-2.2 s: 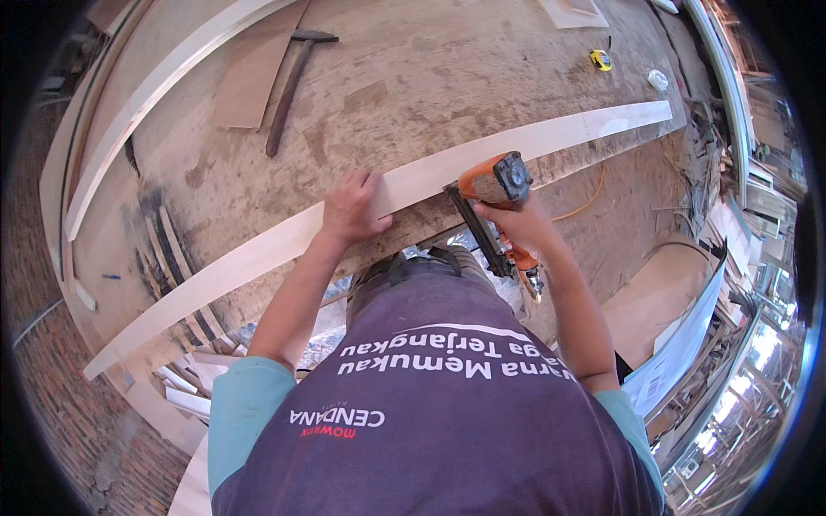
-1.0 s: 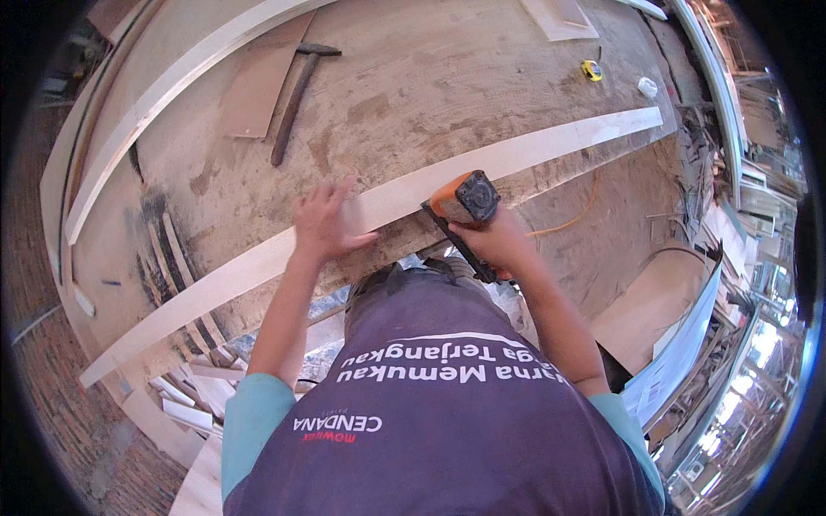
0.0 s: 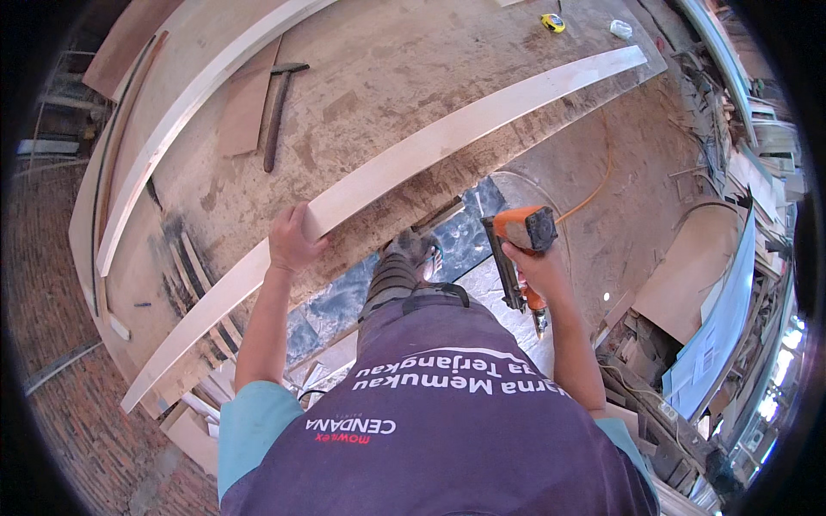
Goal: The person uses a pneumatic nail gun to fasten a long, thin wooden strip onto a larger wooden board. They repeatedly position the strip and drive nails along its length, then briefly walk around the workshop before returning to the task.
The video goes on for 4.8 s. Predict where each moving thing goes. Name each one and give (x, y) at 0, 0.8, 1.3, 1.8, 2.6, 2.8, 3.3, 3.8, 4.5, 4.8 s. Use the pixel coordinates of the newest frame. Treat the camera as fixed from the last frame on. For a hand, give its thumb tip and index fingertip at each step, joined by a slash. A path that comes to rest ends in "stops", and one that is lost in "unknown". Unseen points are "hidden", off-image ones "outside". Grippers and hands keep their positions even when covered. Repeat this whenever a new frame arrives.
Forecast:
orange pneumatic nail gun: (523, 243) (437, 191) (435, 192) (425, 198) (391, 214) (392, 214) (393, 218) (513, 259) (596, 253) (597, 250)
long pale wooden strip: (419, 151) (373, 180) (370, 184) (363, 188) (353, 195) (351, 194) (353, 196) (411, 161) (482, 116) (484, 114)
left hand: (322, 239)/(306, 205) (335, 241)/(318, 208) (336, 240)/(318, 205) (337, 239)/(319, 206) (340, 238)/(322, 204) (340, 238)/(322, 204) (340, 239)/(322, 205) (338, 235)/(320, 210) (477, 138)/(458, 113) (478, 138)/(458, 108)
right hand: (505, 250)/(513, 241) (414, 199)/(428, 202) (413, 203)/(428, 200) (402, 210)/(417, 203) (376, 228)/(390, 211) (373, 232)/(388, 217) (380, 233)/(398, 218) (494, 259)/(509, 250) (585, 249)/(587, 253) (589, 244)/(591, 247)

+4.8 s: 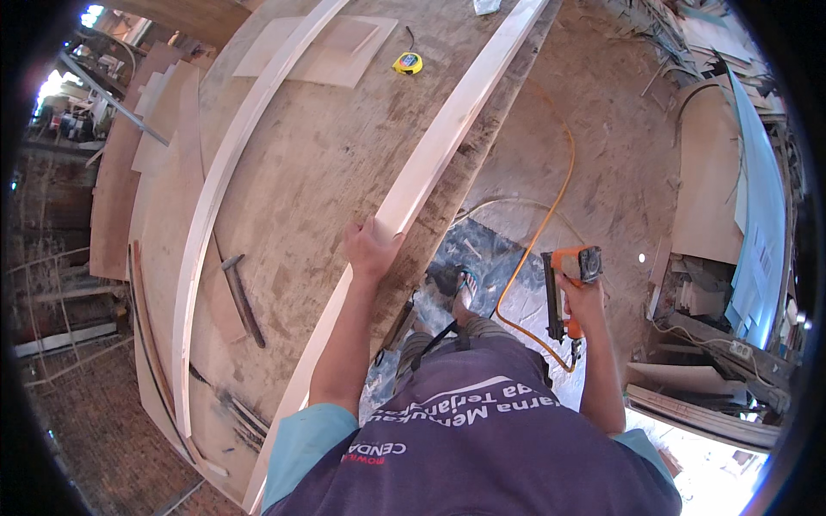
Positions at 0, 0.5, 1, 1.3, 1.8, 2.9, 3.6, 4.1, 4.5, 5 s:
orange pneumatic nail gun: (572, 276) (538, 276) (521, 290) (524, 293) (504, 277) (448, 248) (426, 225) (422, 229) (422, 214) (372, 105)
long pale wooden strip: (388, 222) (369, 267) (370, 269) (372, 263) (371, 268) (374, 271) (372, 276) (373, 278) (377, 273) (375, 285)
left hand: (402, 239)/(372, 219) (357, 322)/(331, 303) (361, 322)/(336, 298) (359, 322)/(337, 296) (360, 327)/(340, 294) (360, 323)/(344, 299) (366, 324)/(348, 295) (366, 324)/(349, 297) (368, 323)/(349, 295) (365, 333)/(350, 299)
right hand: (559, 276)/(566, 275) (526, 274)/(532, 275) (510, 287)/(518, 285) (510, 289)/(518, 291) (494, 276)/(505, 279) (437, 254)/(454, 243) (422, 236)/(436, 224) (420, 244)/(434, 227) (422, 225)/(435, 216) (393, 114)/(365, 92)

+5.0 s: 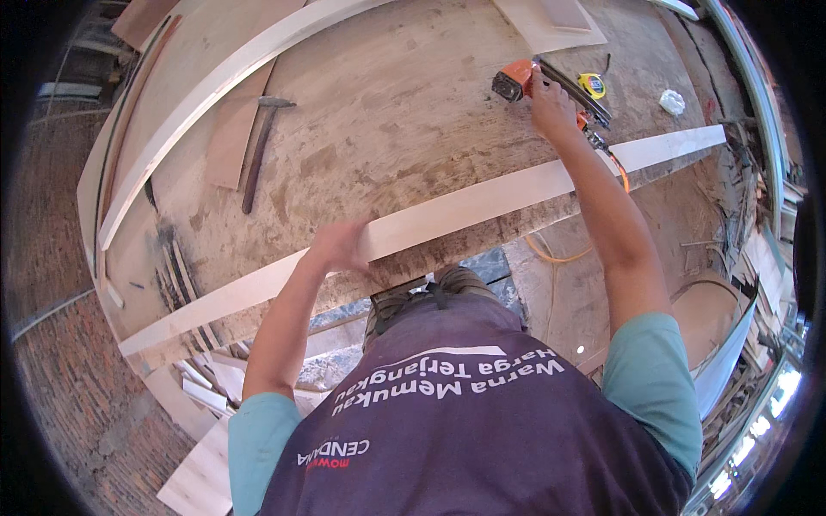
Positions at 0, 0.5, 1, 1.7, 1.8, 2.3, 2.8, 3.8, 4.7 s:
orange pneumatic nail gun: (536, 83) (543, 105) (543, 105) (543, 105) (543, 105) (543, 105) (543, 105) (576, 187) (478, 248)
long pale wooden strip: (403, 230) (382, 235) (355, 241) (345, 240) (344, 241) (351, 240) (362, 238) (374, 238) (373, 239)
left hand: (363, 267)/(368, 224) (371, 266)/(374, 221) (314, 284)/(301, 243) (300, 285)/(296, 246) (299, 287)/(296, 247) (300, 289)/(295, 245) (295, 294)/(291, 257) (296, 297)/(294, 261) (303, 297)/(300, 260)
right hand: (541, 104)/(536, 65) (415, 238)/(386, 203) (421, 233)/(397, 206) (381, 252)/(366, 222) (380, 249)/(364, 224) (421, 235)/(405, 202) (430, 233)/(412, 199) (549, 195)/(556, 197) (453, 258)/(469, 252)

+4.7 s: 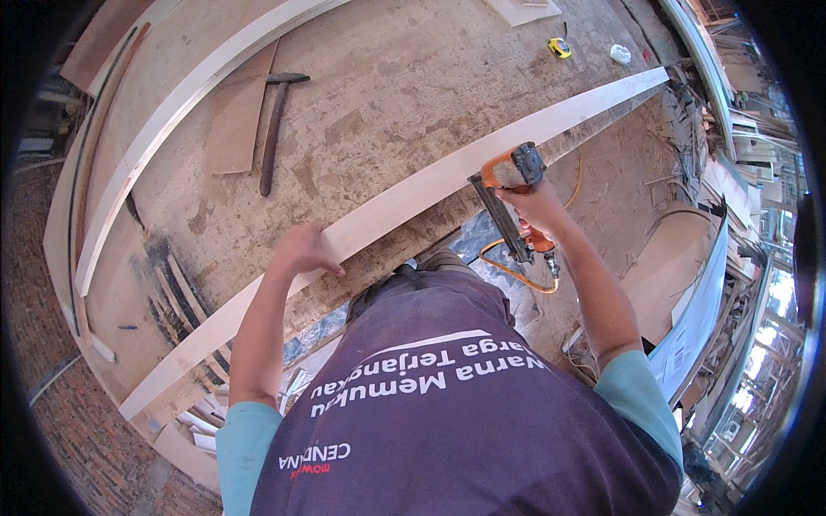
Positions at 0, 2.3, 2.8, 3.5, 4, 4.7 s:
orange pneumatic nail gun: (511, 184) (449, 122) (449, 122) (442, 123) (455, 111) (480, 207)
long pale wooden strip: (403, 201) (381, 210) (378, 213) (389, 205) (389, 204) (395, 202)
right hand: (497, 194)/(504, 190) (404, 214)/(378, 191) (403, 220)/(379, 192) (448, 131)/(459, 113) (454, 121)/(451, 90) (463, 219)/(475, 223)

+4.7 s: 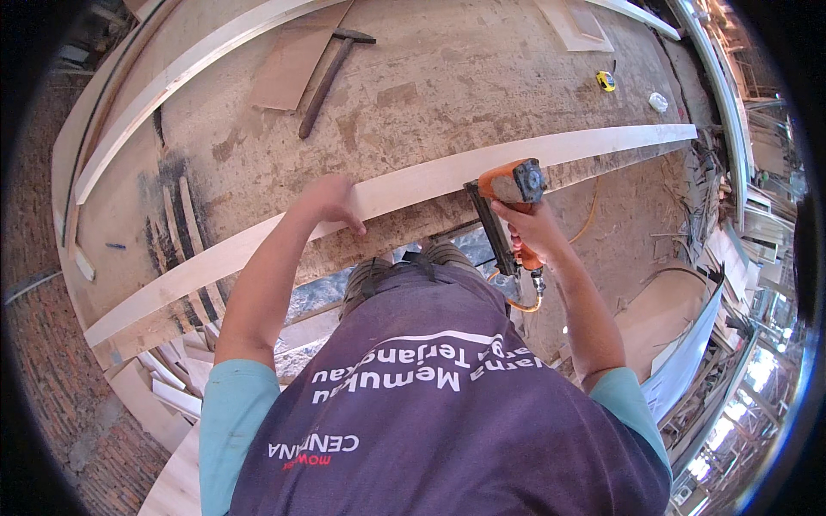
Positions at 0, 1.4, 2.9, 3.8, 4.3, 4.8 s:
orange pneumatic nail gun: (512, 199) (507, 207) (633, 191) (645, 119) stops
long pale wooden strip: (426, 181) (422, 179) (505, 149) (488, 158) (463, 154) (469, 151)
left hand: (358, 235)/(346, 197) (355, 231)/(341, 192) (521, 165)/(513, 138) (529, 172)/(519, 143) (504, 175)/(481, 141) (508, 171)/(495, 130)
right hand: (494, 206)/(502, 214) (486, 213)/(495, 212) (625, 207)/(629, 191) (592, 134)/(592, 106) (555, 158)/(542, 131) (548, 161)/(541, 127)

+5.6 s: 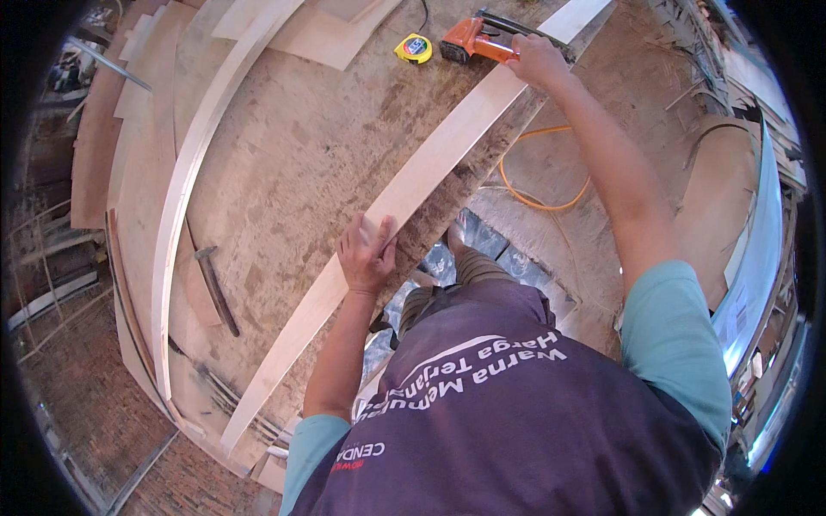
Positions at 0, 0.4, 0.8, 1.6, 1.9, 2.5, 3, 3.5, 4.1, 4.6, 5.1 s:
orange pneumatic nail gun: (490, 44) (483, 41) (525, 42) (459, 199) (456, 195) (451, 201) (448, 202) (448, 207) (424, 231) (412, 235) (408, 241)
long pale wooden strip: (338, 273) (338, 276) (334, 287) (342, 280) (341, 282) (341, 284) (331, 291) (321, 300) stops
left hand: (392, 241)/(390, 216) (390, 244)/(390, 218) (397, 241)/(394, 217) (403, 233)/(404, 209) (404, 234)/(404, 210) (403, 234)/(403, 211) (393, 256)/(367, 218) (370, 271)/(360, 244) (373, 269)/(364, 246) stops
right hand: (510, 61)/(517, 46) (492, 55)/(491, 35) (514, 59)/(528, 39) (458, 198)/(473, 193) (457, 198)/(469, 185) (452, 208)/(465, 194) (448, 208)/(460, 185) (442, 208)/(458, 186) (427, 232)/(442, 217) (417, 239)/(430, 218) (415, 246)/(428, 220)

